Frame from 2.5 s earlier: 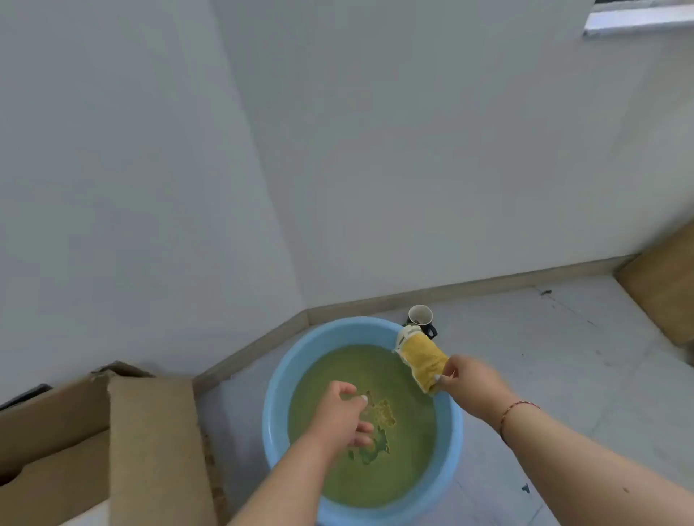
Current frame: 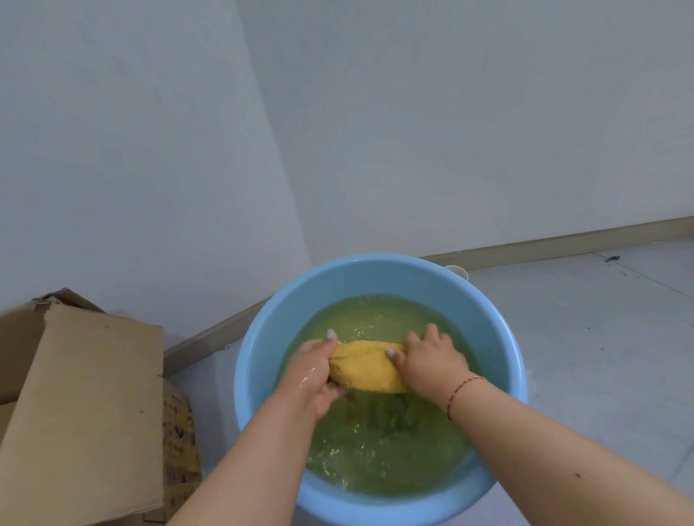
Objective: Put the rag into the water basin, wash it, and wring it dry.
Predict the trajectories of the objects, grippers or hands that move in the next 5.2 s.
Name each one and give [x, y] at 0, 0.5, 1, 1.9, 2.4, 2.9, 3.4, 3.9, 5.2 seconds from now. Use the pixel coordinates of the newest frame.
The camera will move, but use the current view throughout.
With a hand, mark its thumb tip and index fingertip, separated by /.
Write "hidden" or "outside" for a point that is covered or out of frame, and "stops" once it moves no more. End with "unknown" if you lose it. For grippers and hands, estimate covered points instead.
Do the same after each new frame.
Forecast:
yellow and grey rag: [367, 365] [329, 356] [371, 353] [366, 351] [373, 335] [351, 364] [368, 347] [364, 359] [381, 345]
right hand: [391, 345]/[410, 340] [312, 362]/[319, 353] [395, 334]/[412, 348] [382, 334]/[379, 325] [359, 342]/[363, 346] [370, 378]/[365, 363] [341, 351]/[345, 368] [374, 375]/[373, 365] [359, 359]/[368, 361]

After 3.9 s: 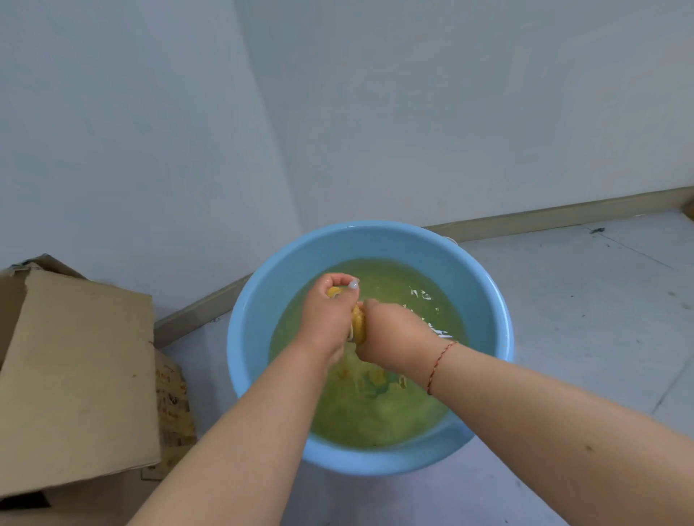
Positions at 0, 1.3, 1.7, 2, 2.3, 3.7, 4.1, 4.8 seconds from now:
yellow and grey rag: [357, 320] [373, 305] [377, 316] [371, 312] [357, 303] [379, 245] [392, 157] hidden
left hand: [357, 283]/[357, 283] [374, 276]/[370, 274] [363, 294]/[369, 290] [361, 296]/[366, 292] [335, 267]/[336, 272] [359, 217]/[378, 228] [338, 141]/[348, 116] unknown
right hand: [367, 336]/[365, 326] [351, 320]/[360, 321] [369, 326]/[369, 318] [371, 323]/[370, 306] [381, 312]/[375, 297] [402, 216]/[378, 209] [432, 94]/[415, 103] unknown

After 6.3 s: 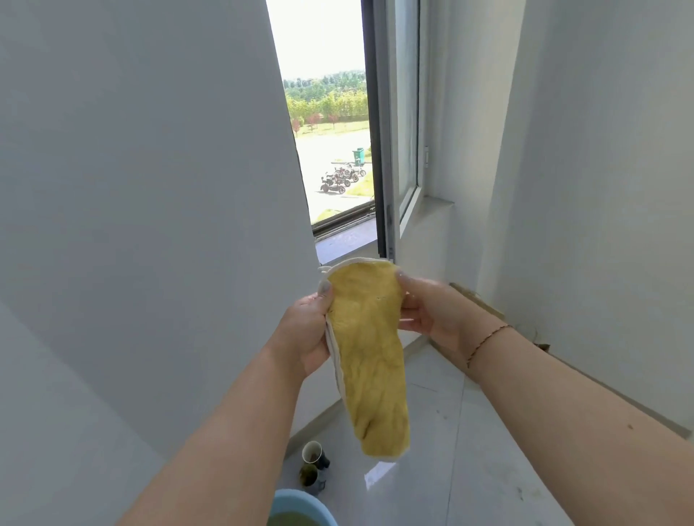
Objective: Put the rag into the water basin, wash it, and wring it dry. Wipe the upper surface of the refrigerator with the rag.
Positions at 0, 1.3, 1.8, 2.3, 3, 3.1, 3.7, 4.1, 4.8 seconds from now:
yellow and grey rag: [368, 347] outside hidden hidden hidden hidden hidden hidden hidden
left hand: [330, 282]/[354, 296] outside unknown
right hand: [388, 282]/[382, 297] outside unknown

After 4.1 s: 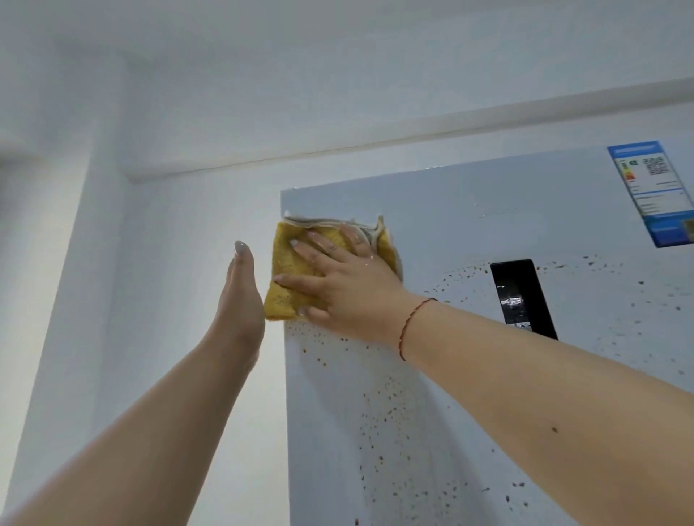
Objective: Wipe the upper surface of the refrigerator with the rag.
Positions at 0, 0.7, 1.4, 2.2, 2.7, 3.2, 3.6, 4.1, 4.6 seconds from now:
yellow and grey rag: [325, 260] [537, 241] [330, 304] [661, 248] outside [401, 337] [374, 429] [666, 352] outside
left hand: [239, 244]/[247, 245] [325, 215]/[319, 213] [272, 194]/[288, 194] [410, 223]/[415, 243] [391, 213]/[402, 227] [304, 235]/[332, 246] [337, 257]/[362, 269] [450, 263]/[471, 280] [462, 270]/[483, 286]
right hand: [297, 303]/[275, 272] [484, 235]/[514, 200] [300, 353]/[281, 317] [615, 270]/[606, 220] outside [357, 365]/[364, 314] [371, 476]/[333, 444] [627, 387]/[604, 335] [687, 397]/outside

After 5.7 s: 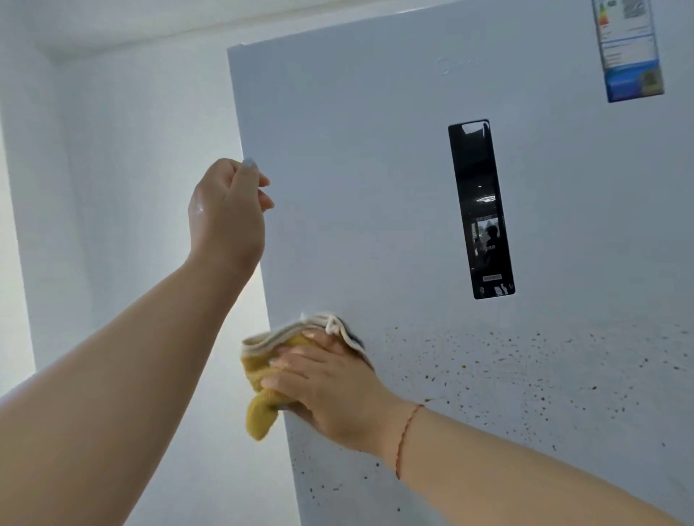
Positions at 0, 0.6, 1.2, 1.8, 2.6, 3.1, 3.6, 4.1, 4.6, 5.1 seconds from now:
yellow and grey rag: [293, 361] [410, 354] [435, 386] [434, 398] [358, 433] [398, 439] [552, 434] outside [621, 321] [396, 331]
left hand: [241, 163]/[266, 185] [308, 245]/[328, 288] [424, 298]/[420, 324] [365, 337]/[388, 370] [328, 309]/[343, 328] [365, 379]/[346, 368] [491, 318]/[481, 340] [453, 295]/[464, 296] [369, 300]/[381, 289] [260, 318]/[270, 310]
right hand: [276, 397]/[264, 388] [444, 280]/[397, 309] [421, 297]/[388, 333] [456, 311]/[444, 317] [456, 366]/[404, 390] [427, 387]/[428, 392] [636, 386]/[533, 381] outside/[690, 308] [583, 320]/[617, 288] [353, 351]/[381, 300]

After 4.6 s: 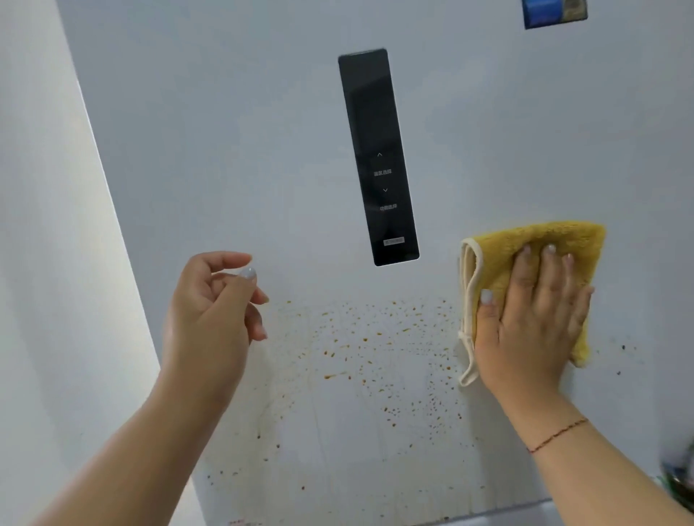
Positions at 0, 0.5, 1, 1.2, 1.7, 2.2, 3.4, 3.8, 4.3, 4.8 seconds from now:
yellow and grey rag: [531, 284] [290, 306] [217, 358] [250, 357] [493, 314] [395, 408] [365, 418] [431, 464] [259, 481] [319, 525]
left hand: [242, 273]/[252, 260] [89, 302]/[102, 291] [113, 290]/[176, 262] [169, 283]/[219, 255] [169, 282]/[217, 255] [179, 277]/[219, 257] [266, 321]/[234, 263] [273, 327]/[234, 263] [269, 326]/[233, 265] [290, 319]/[262, 263]
right hand: [493, 285]/[532, 248] [242, 331]/[272, 272] [187, 409]/[161, 378] [236, 397]/[205, 366] [450, 337]/[472, 281] [343, 408]/[386, 371] [342, 454]/[327, 412] [383, 460]/[427, 426] [243, 523]/[225, 476] outside

